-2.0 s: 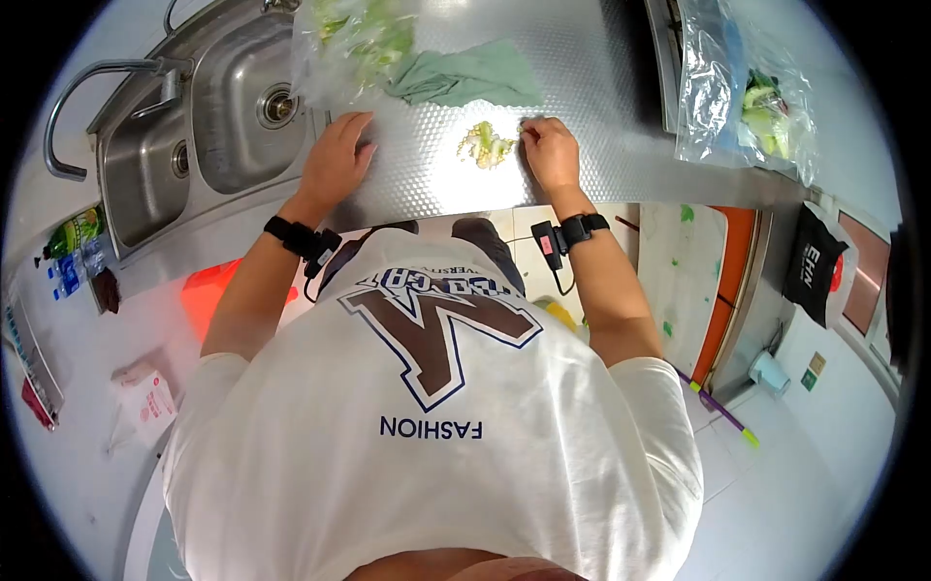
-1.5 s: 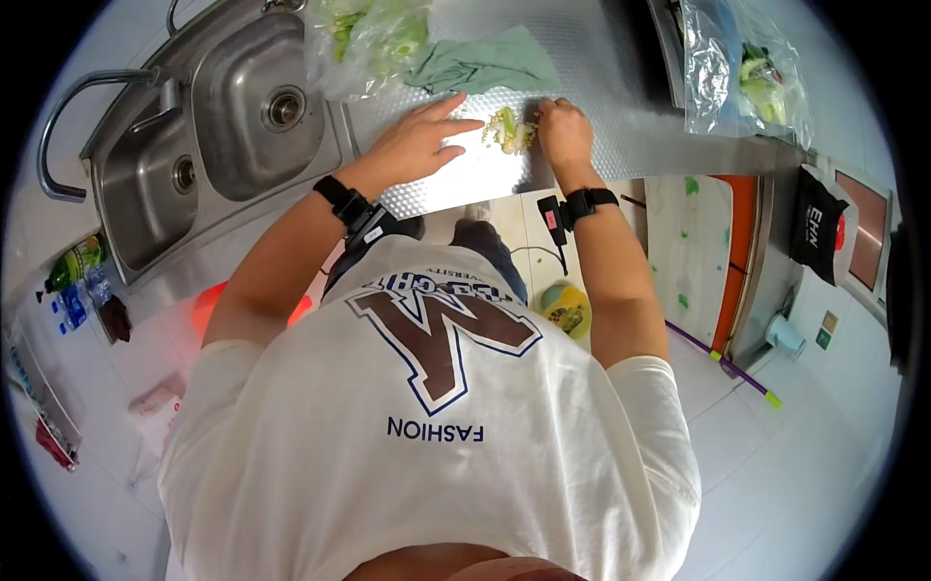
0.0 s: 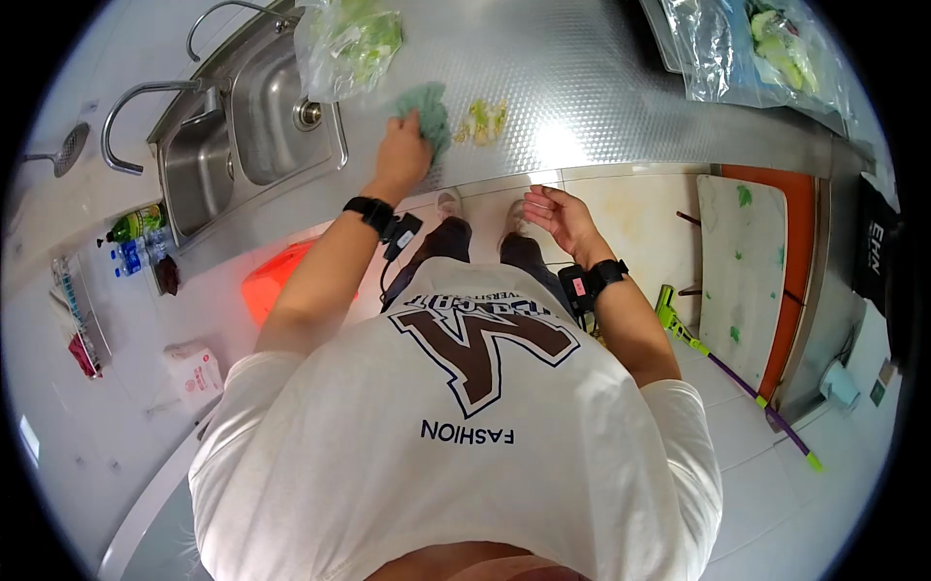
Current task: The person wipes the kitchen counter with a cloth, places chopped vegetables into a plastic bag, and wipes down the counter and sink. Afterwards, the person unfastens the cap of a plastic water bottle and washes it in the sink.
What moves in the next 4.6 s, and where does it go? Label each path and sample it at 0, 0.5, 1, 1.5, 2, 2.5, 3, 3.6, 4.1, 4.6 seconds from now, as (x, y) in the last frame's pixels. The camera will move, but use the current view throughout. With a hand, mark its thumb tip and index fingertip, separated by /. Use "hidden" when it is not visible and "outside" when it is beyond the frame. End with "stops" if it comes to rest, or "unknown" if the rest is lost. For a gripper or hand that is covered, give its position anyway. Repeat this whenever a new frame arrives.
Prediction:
green cloth: (425, 113) (404, 126) (417, 95) (447, 96) (433, 96) (445, 92) (508, 93) (512, 117) (490, 106) (515, 153)
small pile of chopped vegetable scraps: (483, 122) (483, 122) (483, 122) (483, 122) (483, 122) (483, 122) (496, 127) (496, 145) (496, 164) (504, 184)
left hand: (419, 141)/(411, 111) (382, 145)/(384, 118) (414, 108)/(404, 86) (404, 91)/(400, 75) (420, 91)/(411, 88) (435, 97)/(427, 72) (482, 97)/(515, 90) (481, 119)/(515, 114) (465, 115)/(496, 102) (488, 163)/(519, 159)
right hand: (547, 189)/(531, 190) (548, 184)/(533, 185) (530, 176)/(510, 181) (541, 182)/(521, 183) (535, 186)/(517, 186) (534, 175)/(503, 182) (534, 172)/(494, 184) (515, 163)/(473, 183) (512, 160)/(472, 170) (515, 158)/(475, 169)

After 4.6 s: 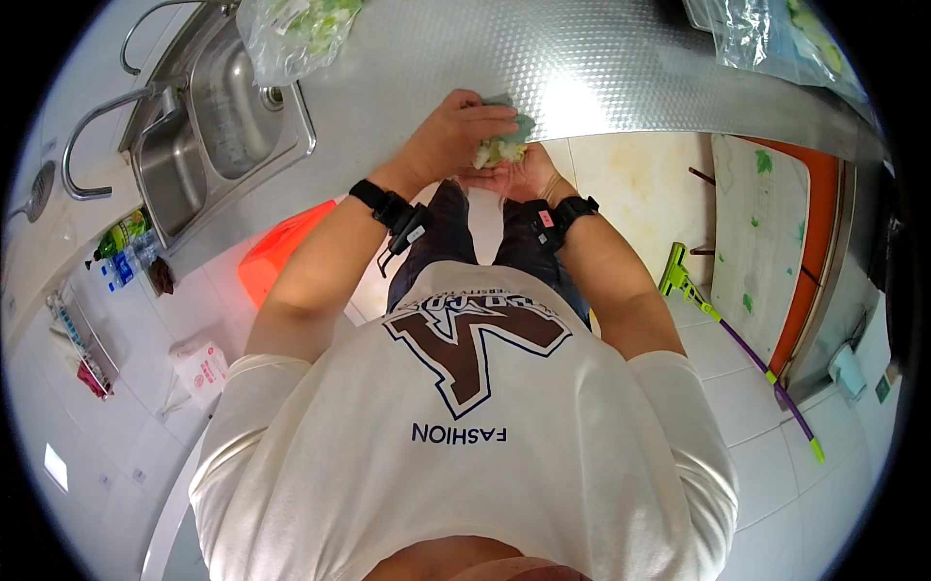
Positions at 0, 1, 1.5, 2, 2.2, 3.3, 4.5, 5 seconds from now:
green cloth: (509, 121) (521, 135) (455, 162) (587, 147) (581, 147) (589, 148) (577, 139) (427, 114)
small pile of chopped vegetable scraps: (499, 153) (498, 161) (507, 152) (571, 133) (578, 145) (560, 167) (571, 167) (568, 160)
left hand: (477, 135)/(514, 130) (473, 147)/(512, 131) (441, 190)/(453, 173) (562, 177)/(571, 172) (560, 168)/(572, 170) (557, 147)/(585, 142) (553, 156)/(580, 152) (410, 110)/(419, 87)
right hand: (510, 123)/(463, 139) (508, 126)/(480, 130) (519, 127)/(492, 123) (573, 125)/(559, 126) (594, 124)/(573, 122) (577, 132)/(556, 128) (576, 134)/(551, 135) (571, 133)/(552, 141)

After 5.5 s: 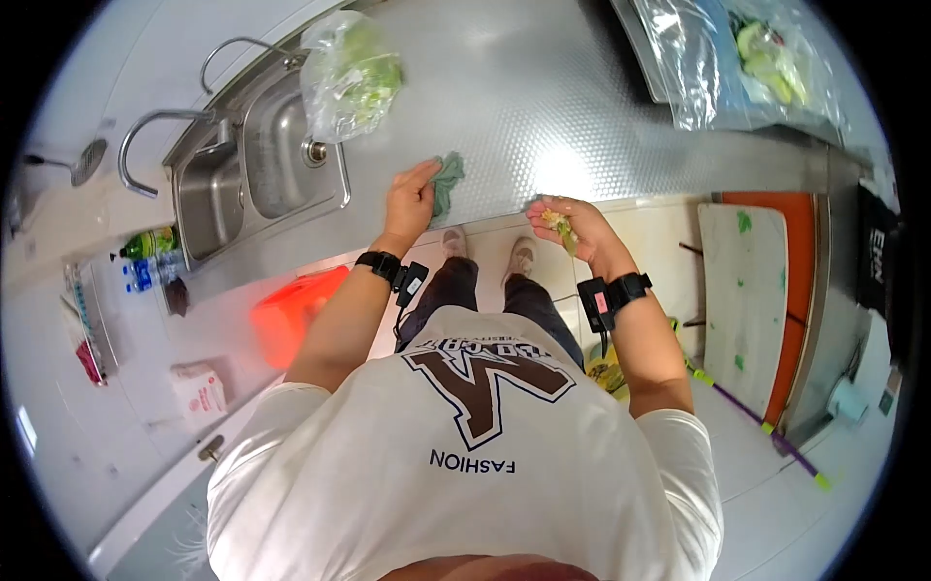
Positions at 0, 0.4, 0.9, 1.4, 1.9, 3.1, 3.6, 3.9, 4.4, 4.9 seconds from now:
small pile of chopped vegetable scraps: (560, 227) (589, 135) (590, 169) (406, 119) (408, 127) hidden hidden hidden hidden hidden
thin plastic bag of chopped greens: (351, 76) (351, 76) (349, 76) (369, 93) (381, 100) (380, 100) (380, 99) (389, 103) stops
left hand: (427, 185)/(437, 166) (406, 170)/(387, 140) (402, 123)/(401, 102) (459, 174)/(451, 158) (456, 182)/(451, 157) (381, 132)/(367, 109) (389, 131)/(376, 110) (416, 157)/(404, 134) (506, 214)/(540, 204) (369, 172)/(375, 145)
right hand: (544, 199)/(536, 209) (588, 88)/(558, 97) (588, 127)/(571, 131) (393, 88)/(380, 100) (392, 130)/(399, 121) (398, 132)/(406, 114) (404, 82)/(418, 69) (603, 68)/(477, 53) (569, 77)/(484, 72) (603, 177)/(579, 188)

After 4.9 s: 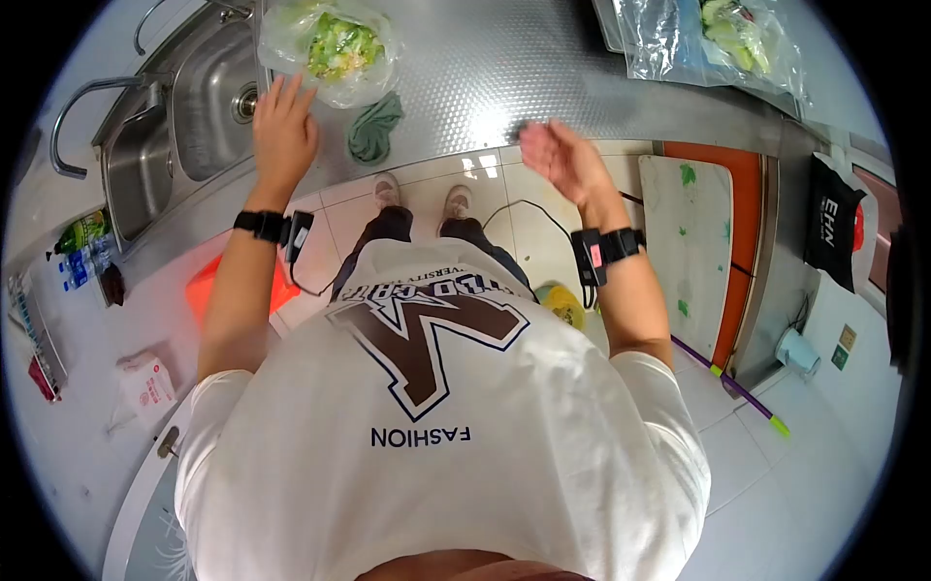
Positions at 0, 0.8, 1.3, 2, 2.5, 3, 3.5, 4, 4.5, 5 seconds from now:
thin plastic bag of chopped greens: (335, 49) (335, 49) (335, 49) (321, 48) (335, 44) (377, 24) (405, 39) (396, 46) (386, 40) (391, 46)
left hand: (305, 115)/(312, 86) (334, 150)/(337, 128) (333, 150)/(337, 128) (332, 153)/(336, 131) (294, 100)/(281, 74) (294, 22)/(292, 13) (314, 25)/outside (320, 105)/(328, 81) (306, 99)/(312, 78) (322, 111)/(320, 76)
right hand: (552, 117)/(526, 128) (478, 141)/(476, 148) (475, 146)/(472, 151) (358, 53)/(352, 20) (389, 113)/(358, 72) (472, 26)/(460, 22) (521, 77)/(511, 61) (462, 105)/(453, 84) (407, 78)/(401, 75) (465, 70)/(464, 65)

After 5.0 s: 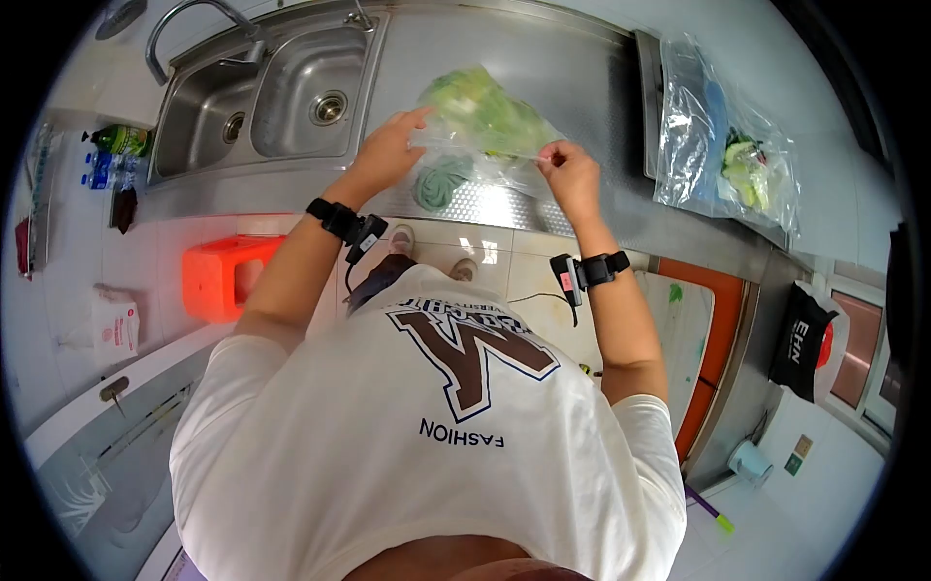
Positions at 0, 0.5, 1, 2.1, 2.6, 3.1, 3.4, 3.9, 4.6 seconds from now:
thin plastic bag of chopped greens: (486, 118) (486, 121) (500, 128) (542, 153) stops
left hand: (421, 147)/(430, 118) (442, 105)/(441, 84) (430, 107)/(430, 84) (449, 105)/(459, 87) (437, 158)/(444, 155) stops
right hand: (542, 161)/(543, 157) (536, 159)/(543, 148) (529, 186)/(531, 165) (604, 241)/(617, 208) (617, 255)/(631, 234) (608, 254)/(621, 233) (612, 249)/(621, 232) (605, 225)/(619, 204) (600, 223)/(616, 202)

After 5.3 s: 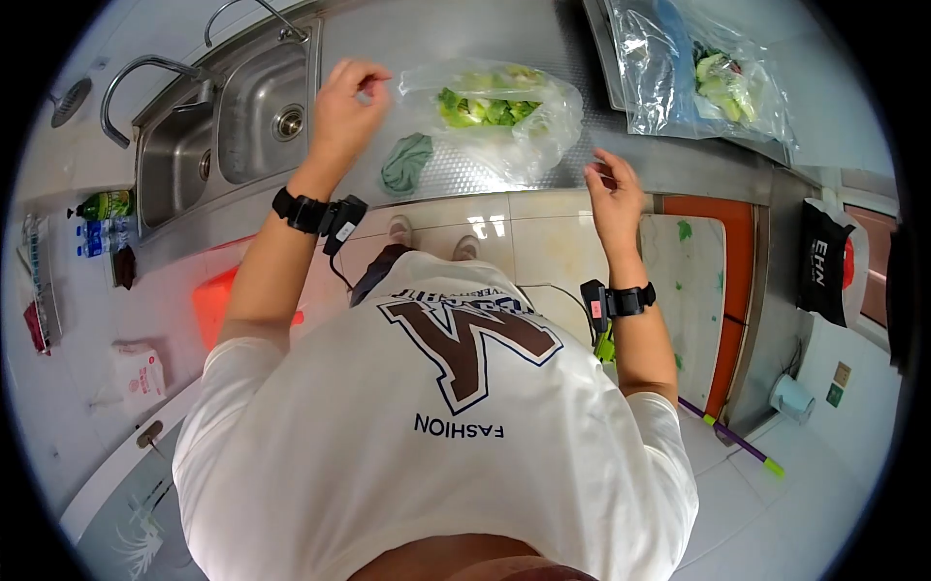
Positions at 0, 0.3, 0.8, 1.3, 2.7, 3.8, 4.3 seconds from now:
thin plastic bag of chopped greens: (492, 116) (501, 117) (495, 116) (497, 109) (487, 102) (483, 169) (491, 151)
left hand: (381, 83)/(385, 71) (456, 99)/(457, 90) (425, 105)/(440, 98) (408, 78)/(401, 78) (429, 52)/(426, 36) (514, 109)/(525, 99) (475, 97)/(470, 87)
right hand: (586, 171)/(594, 151) (561, 154)/(568, 132) (544, 164)/(552, 137) (559, 126)/(568, 120) (551, 161)/(523, 101) (464, 108)/(467, 77) (515, 78)/(499, 93)

